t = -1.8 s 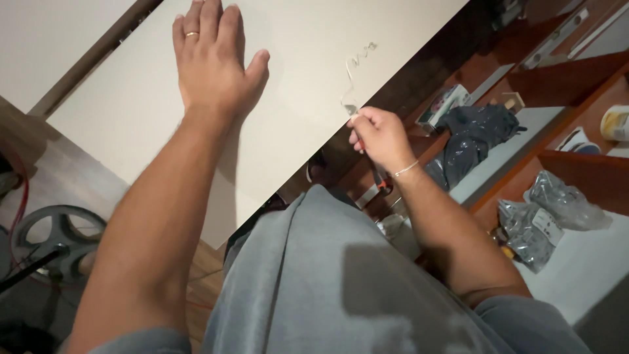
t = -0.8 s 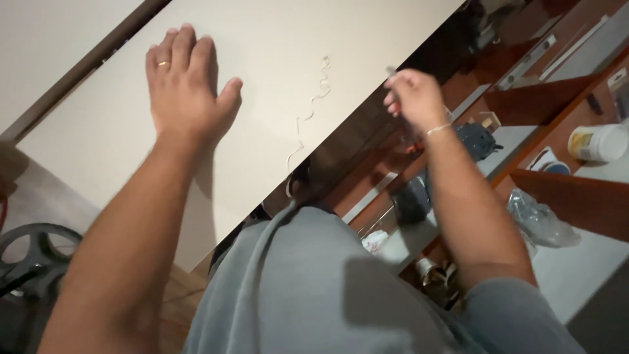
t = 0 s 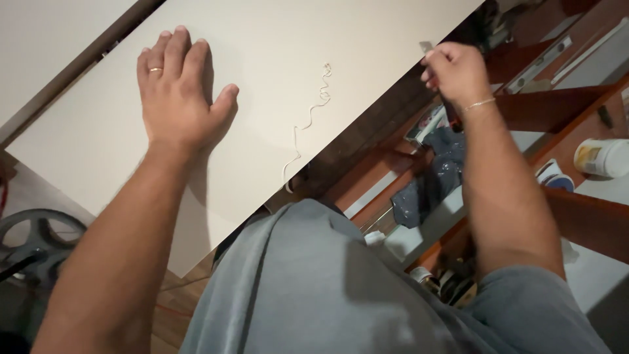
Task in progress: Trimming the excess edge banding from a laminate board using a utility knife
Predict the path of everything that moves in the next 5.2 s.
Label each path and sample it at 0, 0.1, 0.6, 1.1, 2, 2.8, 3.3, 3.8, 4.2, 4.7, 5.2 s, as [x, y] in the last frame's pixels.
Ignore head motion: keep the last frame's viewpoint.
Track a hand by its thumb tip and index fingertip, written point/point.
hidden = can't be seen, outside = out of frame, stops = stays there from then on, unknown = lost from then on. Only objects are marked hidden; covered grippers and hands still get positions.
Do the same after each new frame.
red and black utility knife: [441, 88] [433, 94] [392, 131] [381, 137] [455, 89] [453, 85] [440, 95] [433, 103] [424, 110] [394, 136] [356, 172]
right hand: [430, 55]/[422, 65] [422, 62]/[415, 72] [378, 104]/[372, 114] [369, 111]/[364, 119] [449, 56]/[433, 61] [443, 53]/[435, 71] [427, 66]/[426, 84] [420, 74]/[421, 92] [413, 80]/[413, 97] [378, 109]/[382, 124] [349, 145]/[347, 154]

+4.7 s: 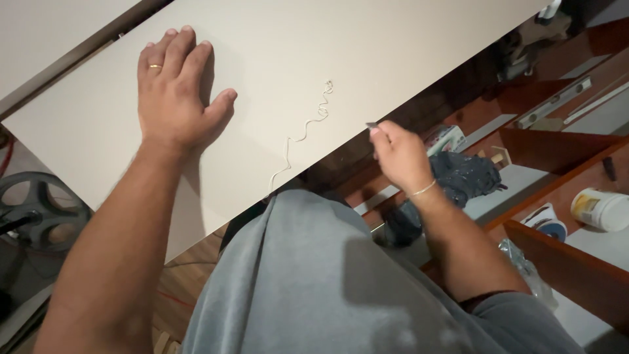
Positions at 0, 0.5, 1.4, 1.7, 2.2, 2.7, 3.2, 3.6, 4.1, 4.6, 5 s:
red and black utility knife: [387, 160] [344, 190] [301, 226] [301, 217] [290, 223] [280, 229] [274, 235] [270, 236] [240, 252] [228, 257] [213, 270]
cream laminate board: [280, 81] [280, 81] [280, 81] [280, 81] [280, 81] [250, 98] [240, 105] [232, 113] [221, 118] [213, 127] [198, 137]
left hand: [229, 96]/[207, 50] [230, 97]/[206, 52] [229, 93]/[204, 49] [204, 141]/[194, 95] [124, 197]/[53, 168] [120, 172]/[128, 178] [122, 171]/[128, 181] [122, 170]/[127, 181] [117, 173]/[124, 186] [119, 171]/[125, 184] [113, 175]/[120, 190]
right hand: [375, 131]/[378, 146] [341, 163]/[338, 171] [303, 208]/[296, 200] [300, 185]/[293, 192] [281, 193]/[278, 193] [270, 198]/[267, 202] [264, 204]/[259, 208] [262, 202]/[256, 206] [231, 223]/[226, 228] [220, 230]/[214, 234] [204, 242]/[199, 246]

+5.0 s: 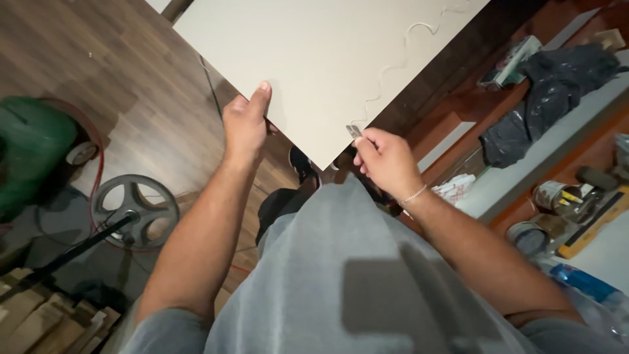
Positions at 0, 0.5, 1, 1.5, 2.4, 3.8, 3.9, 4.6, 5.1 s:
red and black utility knife: [374, 169] [351, 202] [443, 137] [482, 83] [481, 72] [444, 104] [433, 115] [411, 136] [405, 145]
curly strip of edge banding: [406, 49] [406, 49] [406, 49] [431, 99] hidden hidden hidden hidden hidden
cream laminate board: [326, 44] [324, 50] [345, 20] [345, 20] [345, 20] [350, 1] [348, 0] [342, 13] [341, 17]
left hand: [265, 87]/[269, 107] [265, 87]/[269, 105] [258, 91]/[205, 80] [386, 163]/[386, 162] unknown
right hand: [362, 141]/[354, 148] [326, 184]/[326, 191] [442, 103]/[431, 105] [494, 46]/[477, 50] [489, 31]/[473, 37] [429, 74]/[422, 81] [416, 84]/[410, 91] [395, 107]/[387, 114] [388, 115]/[382, 124]

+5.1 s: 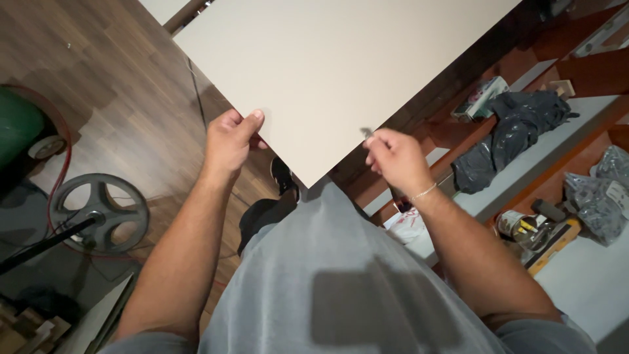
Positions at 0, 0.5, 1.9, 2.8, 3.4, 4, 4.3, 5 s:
red and black utility knife: [385, 170] [374, 182] [369, 189] [365, 195] [359, 197] [351, 199] [346, 203] [331, 205]
cream laminate board: [336, 51] [333, 53] [325, 63] [323, 65] [323, 66] stops
right hand: [371, 141]/[365, 149] [359, 153]/[354, 160] [353, 161]/[349, 169] [350, 162]/[343, 172] [343, 166]/[337, 175] [337, 171]/[334, 184] [332, 176]/[329, 188] [322, 187]/[325, 198]

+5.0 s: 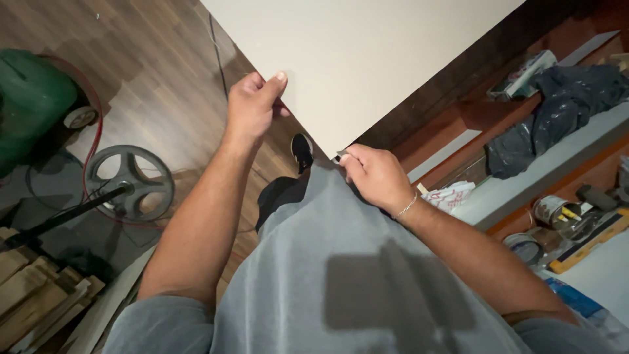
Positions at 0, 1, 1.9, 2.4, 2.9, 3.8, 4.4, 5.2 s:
red and black utility knife: [354, 179] [350, 176] [433, 156] [529, 75] outside outside outside outside
cream laminate board: [349, 37] [344, 37] outside stops
left hand: [281, 77]/[278, 91] [280, 78]/[276, 92] [331, 183]/[326, 176] [331, 87]/[317, 65] [377, 10]/outside [381, 8]/outside [372, 14]/outside outside
right hand: [345, 159]/[347, 172] [341, 162]/[344, 175] [441, 110]/[432, 117] [566, 28]/[545, 33] outside outside outside outside

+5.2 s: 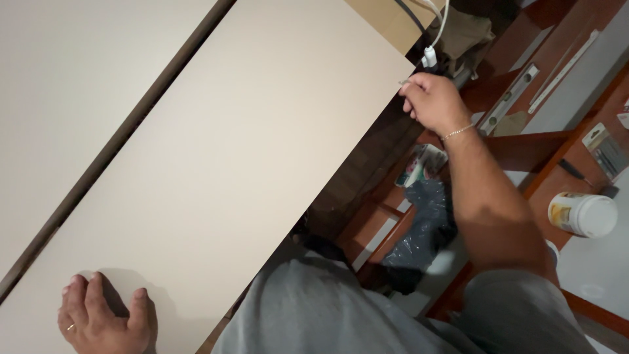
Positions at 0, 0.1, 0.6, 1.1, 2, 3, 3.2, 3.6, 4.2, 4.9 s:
red and black utility knife: [416, 108] [412, 113] [424, 99] [410, 124] [359, 193] [344, 222] [322, 246] [289, 282] [321, 246] [281, 295]
cream laminate board: [221, 172] [221, 172] [221, 172] [221, 172] [221, 172] [221, 172] [227, 184] [231, 176] [231, 176] [225, 180]
left hand: [138, 289]/[93, 276] [139, 289]/[94, 277] [138, 288]/[96, 277] [145, 289]/[101, 275] [139, 293]/[96, 277] [60, 350]/outside [50, 345]/[49, 351] outside/[96, 342] outside outside/[104, 350]
right hand: [407, 88]/[400, 99] [403, 92]/[398, 103] [416, 80]/[408, 89] [399, 102]/[394, 113] [347, 167]/[342, 177] [326, 194]/[323, 201] [304, 220]/[301, 227] [271, 260]/[270, 262] [301, 217]/[298, 226] [262, 270]/[261, 272]

